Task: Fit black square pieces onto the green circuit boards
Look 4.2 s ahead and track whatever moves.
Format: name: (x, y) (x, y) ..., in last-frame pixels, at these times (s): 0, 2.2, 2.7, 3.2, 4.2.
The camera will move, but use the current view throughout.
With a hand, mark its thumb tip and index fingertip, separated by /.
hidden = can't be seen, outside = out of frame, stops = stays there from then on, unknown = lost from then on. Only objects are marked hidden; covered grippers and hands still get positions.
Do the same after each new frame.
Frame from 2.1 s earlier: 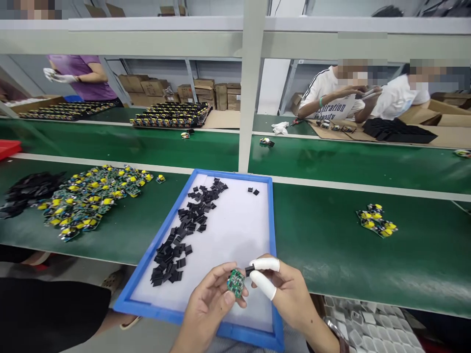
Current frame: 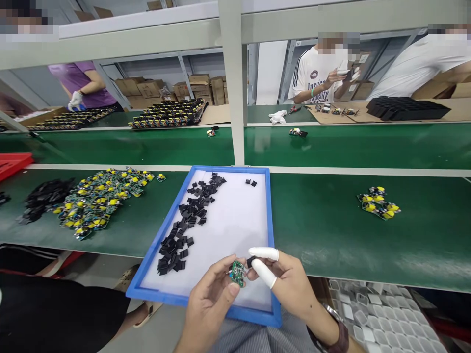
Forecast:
green circuit board with yellow component: (237, 273) hidden hidden (209, 261) (235, 268)
black square piece: (250, 262) hidden (256, 179) stops
black square piece: hidden hidden hidden (227, 226) (241, 262)
right hand: (253, 263)/(248, 254) (232, 189)/(237, 188) (205, 202)/(207, 198) (225, 225)/(228, 225) (246, 270)/(241, 264)

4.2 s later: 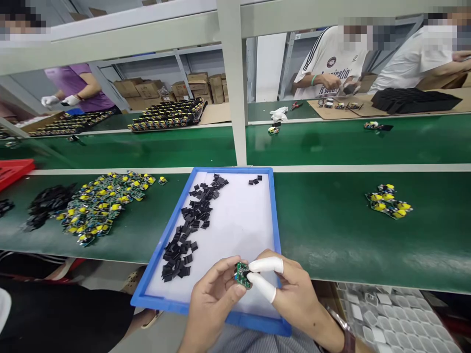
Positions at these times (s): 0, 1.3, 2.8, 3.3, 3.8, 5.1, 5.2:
green circuit board with yellow component: (242, 275) (244, 268) (372, 203) hidden hidden hidden hidden
green circuit board with yellow component: (163, 180) (163, 180) (163, 180) (163, 180) (159, 188) (236, 274) (235, 275)
black square piece: hidden hidden hidden hidden (225, 183) (245, 273) (244, 275)
left hand: (243, 284)/(240, 260) (242, 276)/(239, 258) (193, 276)/(195, 261) (159, 194)/(158, 186) (160, 188)/(159, 185) (242, 295)/(241, 259) (241, 292)/(242, 262)
right hand: (253, 278)/(248, 272) (255, 287)/(244, 267) (354, 199)/(358, 194) (228, 200)/(229, 200) (220, 183)/(220, 179) (255, 275)/(249, 274) (256, 279)/(248, 277)

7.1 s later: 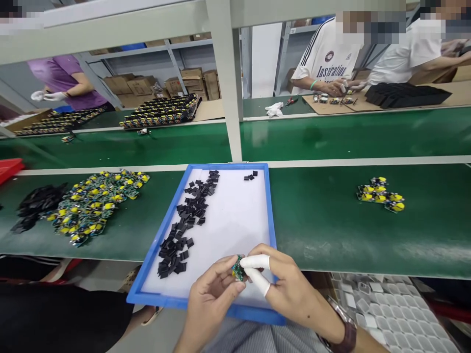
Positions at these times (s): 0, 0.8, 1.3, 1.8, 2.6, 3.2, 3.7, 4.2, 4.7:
green circuit board with yellow component: (238, 270) (239, 269) (240, 271) (240, 273) (244, 277) (245, 278) (248, 276) stops
left hand: (243, 284)/(238, 259) (243, 283)/(239, 263) (243, 286)/(239, 265) (245, 286)/(239, 264) (247, 292)/(242, 269) (250, 294)/(246, 271) (251, 292)/(248, 269) (253, 287)/(250, 265) (252, 284)/(250, 264)
right hand: (254, 275)/(239, 274) (252, 273)/(244, 273) (250, 272)/(247, 272) (253, 269)/(255, 267) (256, 280)/(250, 281) (256, 281)/(250, 282) (257, 277)/(253, 281) (260, 273)/(258, 283) (267, 278)/(254, 285)

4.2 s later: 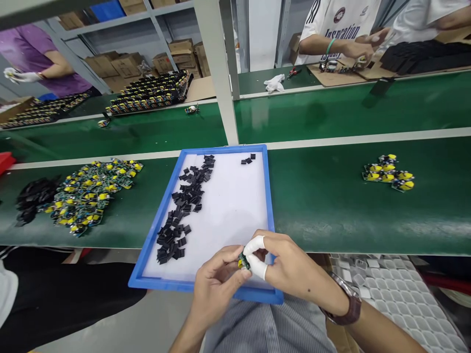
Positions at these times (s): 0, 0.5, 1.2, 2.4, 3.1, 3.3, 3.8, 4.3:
left hand: (248, 271)/(244, 251) (247, 269)/(244, 249) (248, 268)/(245, 247) (245, 269)/(243, 246) (240, 266)/(241, 248) stops
right hand: (255, 258)/(252, 268) (262, 263)/(249, 270) (257, 255)/(247, 255) (252, 254)/(243, 254) (253, 252)/(244, 248) (251, 270)/(241, 252) (245, 274)/(240, 255) (243, 274)/(238, 263)

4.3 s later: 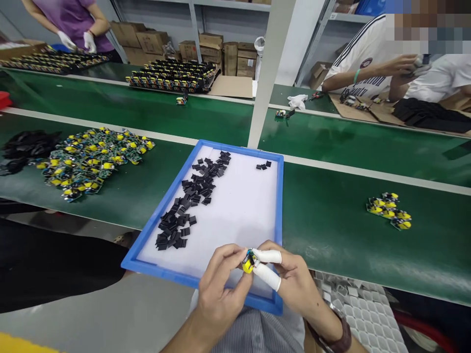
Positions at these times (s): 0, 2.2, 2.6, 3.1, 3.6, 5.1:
green circuit board with yellow component: hidden hidden (136, 176) (184, 234) (221, 248) (236, 243)
black square piece: hidden hidden hidden (225, 201) (242, 236) (251, 244)
left hand: (244, 268)/(251, 254) (137, 173)/(132, 168) (148, 167)/(148, 166) (181, 222)/(191, 218) (241, 241)/(243, 249) (229, 238)/(238, 231)
right hand: (252, 275)/(248, 263) (300, 203)/(297, 188) (219, 195)/(220, 200) (231, 202)/(230, 206) (247, 244)/(246, 232) (257, 246)/(255, 244)

